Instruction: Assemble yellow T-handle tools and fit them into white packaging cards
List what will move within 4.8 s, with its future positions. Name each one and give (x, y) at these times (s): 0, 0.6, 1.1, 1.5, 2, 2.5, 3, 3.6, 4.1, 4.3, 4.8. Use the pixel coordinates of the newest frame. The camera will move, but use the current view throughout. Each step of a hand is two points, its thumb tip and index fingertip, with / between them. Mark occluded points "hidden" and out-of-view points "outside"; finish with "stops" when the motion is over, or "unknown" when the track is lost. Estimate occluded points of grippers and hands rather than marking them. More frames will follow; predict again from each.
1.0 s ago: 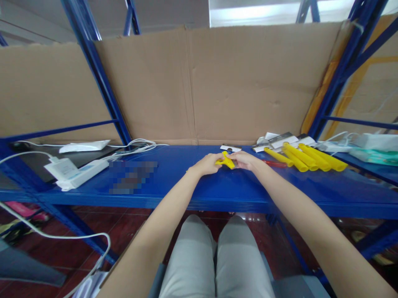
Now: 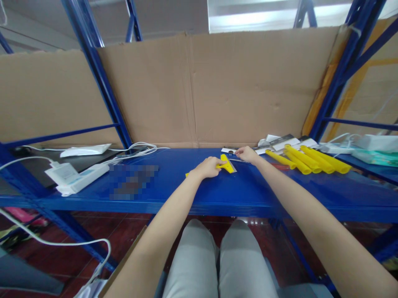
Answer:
right hand: (238, 155)/(233, 155) (234, 155)/(231, 155) (234, 156)/(231, 156) (236, 155)/(234, 158) (230, 156)/(228, 159) (231, 159)/(224, 160) (232, 158)/(226, 162) (233, 154)/(228, 152) (228, 161)/(228, 161) stops

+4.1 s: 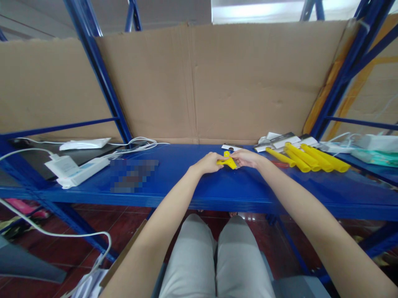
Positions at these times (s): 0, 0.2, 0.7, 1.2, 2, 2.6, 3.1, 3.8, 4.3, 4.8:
yellow T-handle scraper: (223, 162) (222, 162) (222, 164) (222, 164) (219, 162) (219, 162) (219, 162) (219, 163) (216, 161) (215, 157)
left hand: (222, 167)/(229, 159) (223, 167)/(230, 154) (223, 169)/(226, 155) (222, 168)/(229, 158) (216, 168)/(222, 163) (218, 167)/(222, 163) (217, 168)/(223, 162) (217, 168)/(223, 162) (214, 166)/(219, 167) (214, 162)/(215, 165)
right hand: (228, 157)/(228, 158) (228, 158)/(228, 157) (226, 160)/(227, 159) (226, 159)/(228, 159) (246, 152)/(242, 152) (244, 155)/(239, 153) (240, 153)/(238, 154) (240, 152)/(239, 151) (241, 154)/(240, 154) (241, 149)/(240, 152)

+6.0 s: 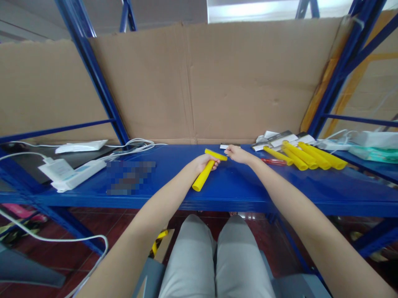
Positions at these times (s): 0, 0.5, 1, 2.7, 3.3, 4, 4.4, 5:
right hand: (226, 151)/(228, 155) (225, 155)/(225, 158) (225, 156)/(224, 158) (220, 156)/(222, 156) (218, 153)/(221, 153) (219, 153)/(221, 150) stops

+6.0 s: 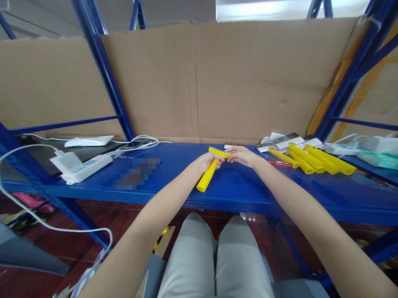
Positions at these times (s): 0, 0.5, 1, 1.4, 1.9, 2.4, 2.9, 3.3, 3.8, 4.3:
red-handled screwdriver: (274, 164) (274, 164) (274, 164) (274, 164) (274, 164) (274, 164) (264, 161) (261, 148) (255, 150) (253, 152)
right hand: (224, 156)/(224, 152) (223, 156)/(225, 153) (224, 156)/(225, 153) (224, 156)/(225, 150) (223, 155)/(223, 150) (244, 149)/(243, 150) (264, 163)/(266, 166) (260, 151)/(261, 150) (255, 152)/(255, 152) (254, 153)/(253, 154)

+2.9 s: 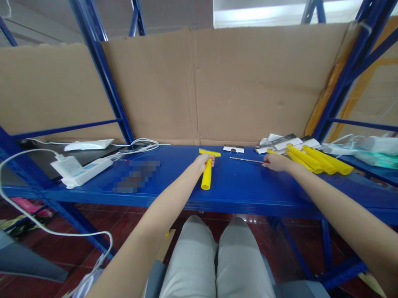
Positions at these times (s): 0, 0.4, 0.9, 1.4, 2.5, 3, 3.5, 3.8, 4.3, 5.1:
yellow T-handle scraper: (208, 170) (207, 169) (207, 169) (207, 170) (207, 170) (206, 170) (203, 169) (200, 168) (208, 147) (196, 140)
red-handled screwdriver: (262, 162) (258, 150) (253, 152) (251, 154) (249, 154) (248, 153) (248, 155) (250, 156) (249, 156) (238, 156)
left hand: (213, 158)/(216, 154) (213, 158)/(214, 155) (214, 158)/(215, 155) (215, 157)/(216, 155) (215, 158)/(216, 156) (215, 158)/(214, 158) (212, 155)/(212, 157) (210, 154)/(210, 157) (208, 149)/(207, 149) (198, 142)/(198, 141)
right hand: (263, 164)/(265, 166) (259, 152)/(260, 151) (254, 153)/(254, 153) (252, 154)/(252, 155) (252, 154)/(252, 155) (252, 153)/(252, 154) (249, 157)/(250, 154) (249, 159)/(252, 154) (249, 159)/(251, 157) (236, 156)/(239, 155)

